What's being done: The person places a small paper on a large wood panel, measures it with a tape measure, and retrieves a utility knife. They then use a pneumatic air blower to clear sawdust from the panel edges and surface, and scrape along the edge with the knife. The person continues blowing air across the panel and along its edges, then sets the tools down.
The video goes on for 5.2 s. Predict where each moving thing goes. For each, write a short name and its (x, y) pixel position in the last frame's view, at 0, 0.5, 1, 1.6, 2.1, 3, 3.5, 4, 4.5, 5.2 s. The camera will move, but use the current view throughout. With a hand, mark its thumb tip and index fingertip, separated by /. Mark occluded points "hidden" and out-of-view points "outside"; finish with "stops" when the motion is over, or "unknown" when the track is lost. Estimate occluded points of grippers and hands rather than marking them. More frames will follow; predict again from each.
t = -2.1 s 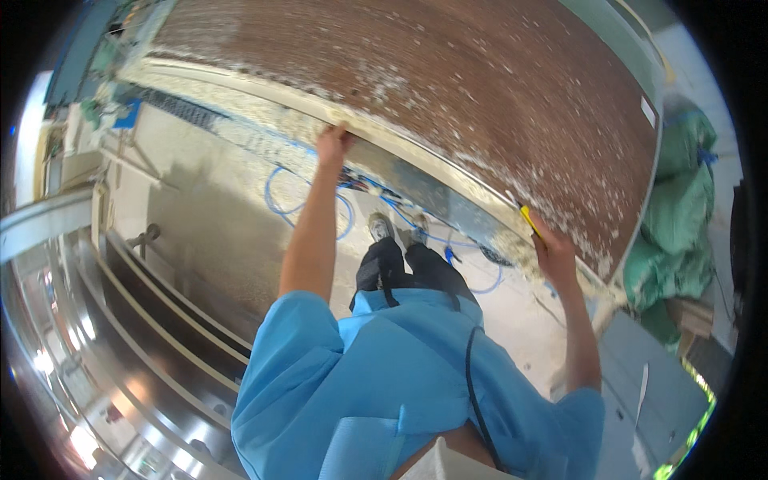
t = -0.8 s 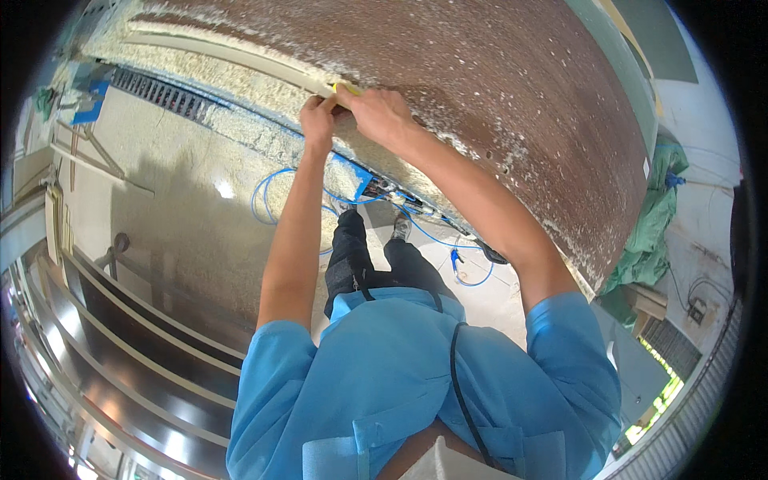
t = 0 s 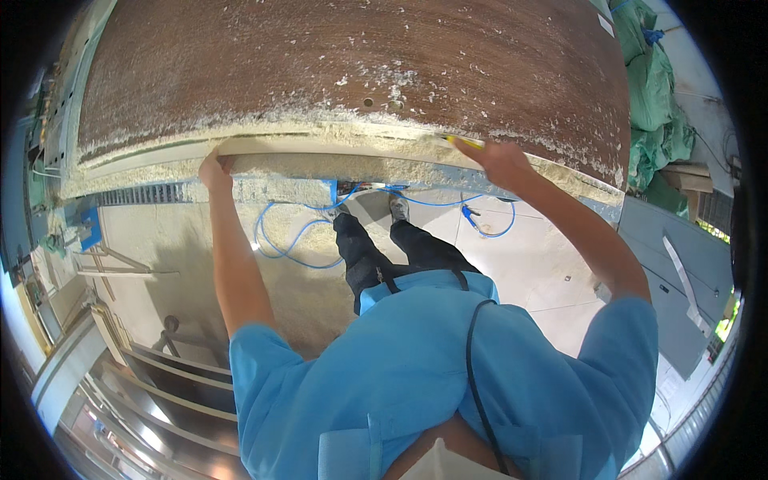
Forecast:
yellow utility knife: (463, 143) (565, 192) (599, 211) (548, 169) hidden (54, 324) (54, 306) (62, 280) (66, 267) (67, 268)
long pale wood strip: (318, 145) (292, 211) (275, 268) (189, 315) (121, 318) (86, 336) (79, 316) (52, 281) (16, 241) (99, 224)
left hand: (214, 147)/(218, 146) (217, 214)/(221, 209) (215, 282)/(218, 275) (182, 314)/(183, 305) (147, 310)/(145, 306) (111, 339)/(114, 335) (116, 321)/(120, 325) (59, 286)/(64, 290) (25, 249)/(24, 248) (26, 255)/(21, 248)
right hand: (488, 163)/(455, 140) (551, 196)/(552, 197) (575, 193)/(587, 187) (457, 144)/(494, 109) unknown

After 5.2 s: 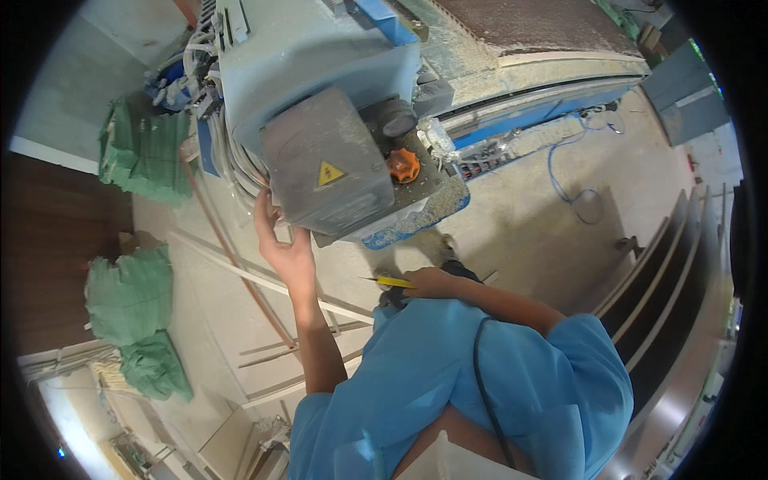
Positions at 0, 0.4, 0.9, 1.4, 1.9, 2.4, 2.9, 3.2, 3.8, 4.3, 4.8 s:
yellow utility knife: (394, 282) (479, 264) (563, 250) (569, 244) (581, 252) (624, 224) (649, 164) (660, 142) (649, 104) (642, 133) (644, 135)
left hand: (295, 215)/(266, 198) (330, 297)/(328, 295) (446, 279)/(454, 292) (530, 165)/(517, 173) (582, 180)/(573, 185) (573, 142)/(561, 150) (624, 118)/(615, 125) (656, 127)/(651, 133) (653, 107)/(650, 110) (643, 133)/(642, 136) (645, 137)/(645, 138)
right hand: (407, 296)/(410, 284) (488, 268)/(488, 262) (558, 252)/(556, 255) (570, 246)/(565, 254) (580, 251)/(575, 258) (623, 224)/(619, 227) (651, 162)/(647, 164) (661, 143)/(659, 145) (660, 129)/(658, 131) (627, 137)/(625, 138) (611, 140)/(609, 138)

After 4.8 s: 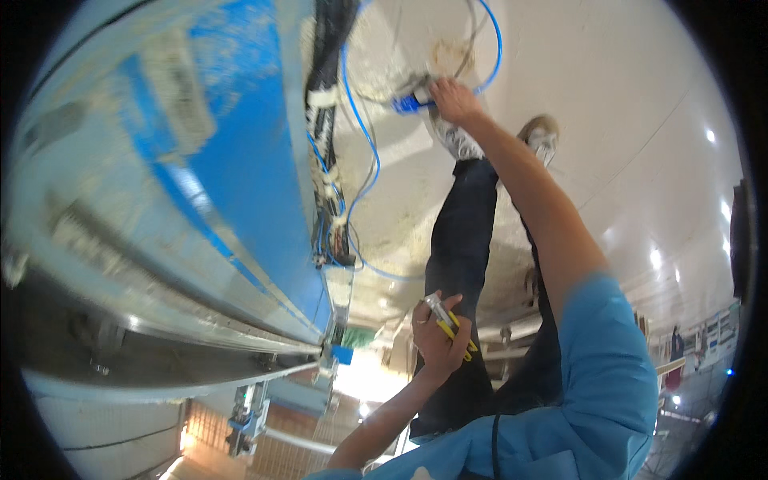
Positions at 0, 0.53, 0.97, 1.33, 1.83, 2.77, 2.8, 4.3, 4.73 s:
yellow utility knife: (449, 324) (458, 324) (364, 355) (378, 363) (440, 430) (574, 382) (574, 382) (564, 361) (540, 382)
blue air blow gun with hose: (412, 103) (626, 460) hidden hidden hidden hidden hidden hidden hidden
left hand: (462, 322)/(461, 321) (473, 331)/(475, 323) (350, 353)/(384, 350) (373, 358)/(399, 359) (425, 436)/(474, 416) (561, 386)/(585, 366) (561, 386)/(585, 366) (546, 365)/(563, 340) (518, 381)/(538, 366)
right hand: (441, 103)/(435, 88) (570, 434)/(593, 343) unknown

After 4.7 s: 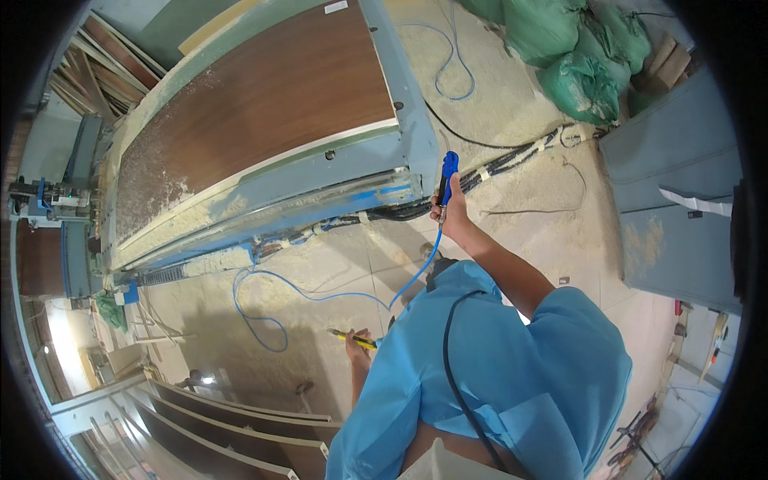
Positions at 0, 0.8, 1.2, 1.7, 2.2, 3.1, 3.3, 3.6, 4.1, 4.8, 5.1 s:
yellow utility knife: (356, 341) (382, 357) (370, 371) (345, 374) (301, 369) (277, 369) (259, 365) (265, 375) (250, 369) (228, 359) (236, 360)
blue air blow gun with hose: (449, 170) (335, 183) (293, 192) (264, 209) (232, 203) (204, 224) (198, 220) (192, 219) (172, 224) (181, 225) (192, 235)
left hand: (351, 331)/(362, 330) (384, 350)/(390, 348) (370, 364)/(376, 360) (341, 368)/(347, 363) (298, 362)/(304, 358) (272, 362)/(278, 359) (255, 360)/(261, 357) (259, 368)/(265, 366) (250, 363)/(256, 361) (228, 351)/(231, 350) (234, 353)/(237, 352)
right hand: (458, 172)/(439, 194) (344, 172)/(348, 200) (301, 184)/(299, 208) (270, 199)/(271, 223) (238, 196)/(236, 217) (206, 215)/(211, 231) (201, 215)/(203, 231) (194, 214)/(196, 230) (174, 218)/(175, 233) (182, 219)/(187, 233) (192, 228)/(198, 243)

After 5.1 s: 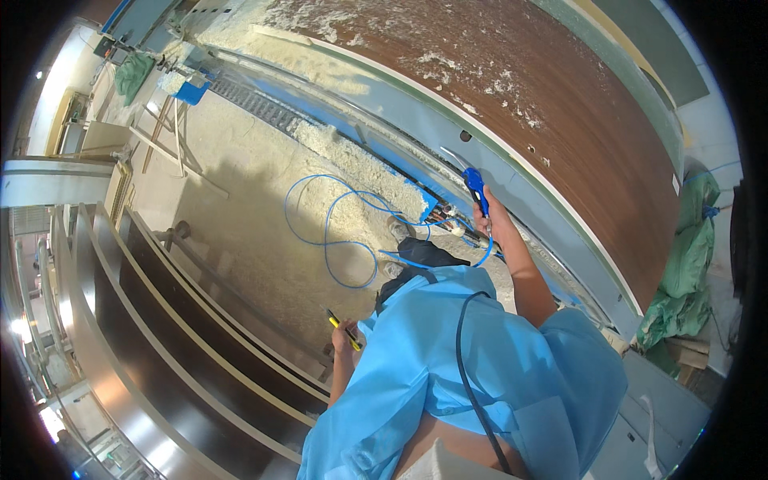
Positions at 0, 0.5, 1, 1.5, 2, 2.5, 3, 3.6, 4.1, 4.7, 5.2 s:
yellow utility knife: (342, 330) (335, 329) (335, 342) (270, 278) (297, 317) (248, 257) (236, 271) (216, 248) (193, 218) (192, 200) (180, 183)
blue air blow gun with hose: (474, 185) (436, 137) (385, 105) (340, 73) (311, 54) (342, 82) (297, 67) (263, 53) (251, 49) (258, 68) (201, 64)
left hand: (345, 319)/(349, 319) (334, 318)/(340, 317) (343, 334)/(348, 333) (271, 268)/(275, 267) (312, 308)/(313, 310) (250, 248)/(255, 248) (243, 267)/(245, 270) (219, 241)/(225, 242) (195, 210)/(200, 211) (198, 198)/(200, 201) (183, 178)/(187, 179)
right hand: (488, 183)/(478, 206) (447, 136)/(432, 153) (398, 101)/(387, 120) (350, 71)/(337, 88) (320, 50)/(312, 67) (351, 80)/(343, 100) (306, 64)/(296, 80) (272, 50)/(261, 64) (258, 46)/(249, 61) (261, 65)/(257, 89) (202, 64)/(206, 82)

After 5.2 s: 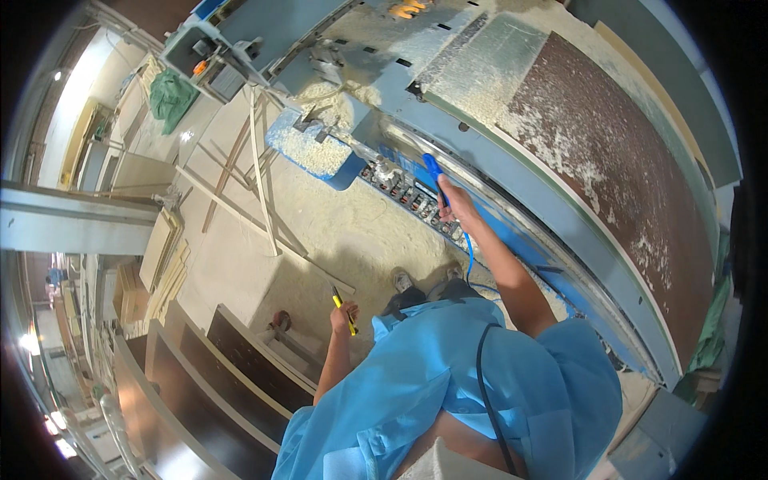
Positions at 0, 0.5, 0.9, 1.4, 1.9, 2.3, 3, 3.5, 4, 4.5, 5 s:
yellow utility knife: (342, 308) (373, 356) (381, 355) (376, 352) (356, 341) (352, 341) (355, 341) (352, 341) (359, 345) (354, 346) (348, 334)
blue air blow gun with hose: (433, 169) (389, 164) (384, 189) (398, 169) (417, 147) (412, 140) (382, 122) (393, 138) (393, 114) (367, 108) (363, 97)
left hand: (348, 303)/(352, 304) (383, 358)/(384, 361) (393, 358)/(395, 361) (389, 355)/(389, 353) (368, 343)/(371, 345) (361, 343)/(363, 345) (375, 347)/(370, 348) (367, 342)/(369, 341) (382, 353)/(376, 352) (378, 352)/(373, 351) (373, 345)/(368, 345)
right hand: (445, 175)/(442, 202) (400, 175)/(409, 195) (392, 199)/(413, 212) (406, 185)/(417, 203) (427, 149)/(422, 175) (421, 136)/(409, 157) (388, 123)/(384, 148) (400, 136)/(390, 155) (397, 115)/(381, 131) (371, 108)/(362, 126) (371, 96)/(358, 113)

